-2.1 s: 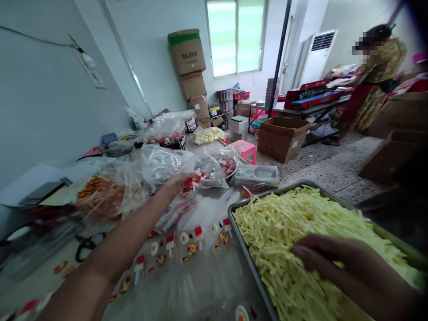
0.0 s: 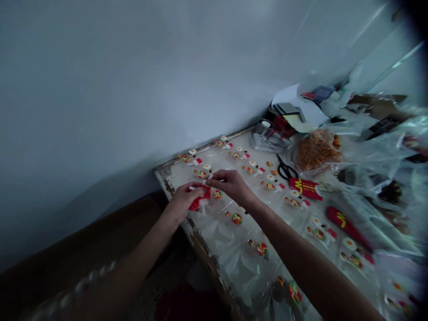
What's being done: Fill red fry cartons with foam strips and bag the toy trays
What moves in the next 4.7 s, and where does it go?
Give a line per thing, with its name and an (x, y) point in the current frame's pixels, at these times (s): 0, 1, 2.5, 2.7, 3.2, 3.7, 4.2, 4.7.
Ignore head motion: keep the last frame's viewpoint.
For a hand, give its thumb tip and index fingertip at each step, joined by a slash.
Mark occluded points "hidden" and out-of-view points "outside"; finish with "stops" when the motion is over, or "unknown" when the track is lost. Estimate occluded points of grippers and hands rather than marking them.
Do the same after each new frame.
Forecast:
bunch of red and white toy popsicles: (199, 197) (227, 202) (288, 227) (279, 233) (281, 246) (297, 251) (344, 295) outside
red and white toy popsicle: (208, 183) (214, 175) stops
red and white toy popsicle: hidden hidden (294, 229) (294, 252) (280, 248) stops
red and white toy popsicle: hidden hidden hidden hidden hidden (341, 286) (317, 291) hidden
left hand: (207, 190)/(205, 186) (242, 198)/(235, 190) (312, 252)/(297, 220) (302, 231)/(291, 221) (300, 241)/(293, 218) (313, 248)/(307, 240) (363, 303)/(352, 273) outside
right hand: (208, 181)/(207, 180) (235, 195)/(238, 200) (295, 233)/(293, 228) (300, 249)/(298, 249) (307, 244)/(300, 248) (359, 292)/(353, 291) (342, 320)/(333, 312) outside

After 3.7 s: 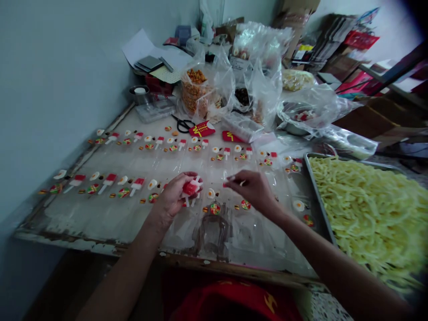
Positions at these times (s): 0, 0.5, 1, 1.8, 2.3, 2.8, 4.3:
bunch of red and white toy popsicles: (191, 188) (217, 192) (253, 197) (245, 201) (228, 191) (272, 200) (309, 201)
red and white toy popsicle: (228, 184) (224, 197) hidden hidden hidden (226, 194) (226, 194)
red and white toy popsicle: hidden hidden (264, 186) (296, 193) (259, 192) hidden (265, 194)
left hand: (196, 178)/(197, 174) (222, 189)/(220, 174) (260, 188)/(252, 183) (247, 194)/(246, 188) (230, 179)/(227, 175) (280, 187)/(274, 183) (317, 199)/(315, 191)
right hand: (226, 182)/(227, 183) (231, 203)/(229, 203) (267, 187)/(264, 182) (306, 194)/(305, 193) (262, 206)/(255, 203) (302, 184)/(293, 186) (324, 220)/(322, 221)

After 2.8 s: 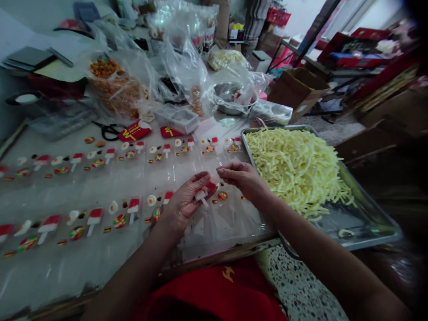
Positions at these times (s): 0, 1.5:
bunch of red and white toy popsicles: (206, 192) (243, 179)
left hand: (209, 177)/(206, 173) (248, 175)/(246, 168)
right hand: (221, 170)/(220, 172) (259, 191)/(258, 192)

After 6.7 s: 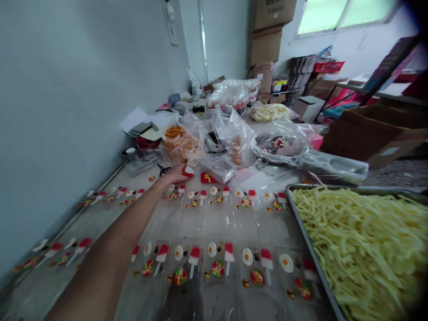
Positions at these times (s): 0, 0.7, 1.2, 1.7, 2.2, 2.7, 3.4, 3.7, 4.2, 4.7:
red fry carton: (187, 171) (307, 290) outside outside outside outside outside outside outside outside
red fry carton: hidden hidden (315, 281) (296, 274) stops
left hand: (189, 178)/(187, 168) (283, 275)/(307, 255) outside/(389, 297) outside outside outside outside outside outside outside

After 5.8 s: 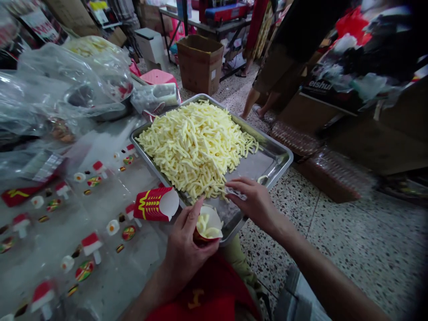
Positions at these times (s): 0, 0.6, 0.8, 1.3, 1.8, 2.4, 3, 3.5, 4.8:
red fry carton: (208, 226) (200, 231) (207, 225) (211, 221) (194, 219) (190, 226) (39, 298) (118, 173) (127, 179)
small bunch of yellow foam strips: (207, 227) (201, 230) (207, 221) (201, 219) (194, 216) (191, 220) (62, 275) hidden hidden
left hand: (210, 234)/(203, 198) (207, 236)/(198, 200) (211, 232)/(206, 196) (220, 224)/(211, 192) (206, 221)/(186, 190) (201, 224)/(183, 194) (94, 263)/(27, 245) (127, 188)/(105, 159) (147, 221)/(149, 195)
right hand: (228, 196)/(224, 192) (233, 196)/(231, 193) (233, 207)/(232, 205) (216, 229)/(205, 224) (226, 194)/(224, 195) (203, 221)/(199, 220) (60, 277)/(77, 277) (130, 168)/(124, 159) (152, 218)/(154, 226)

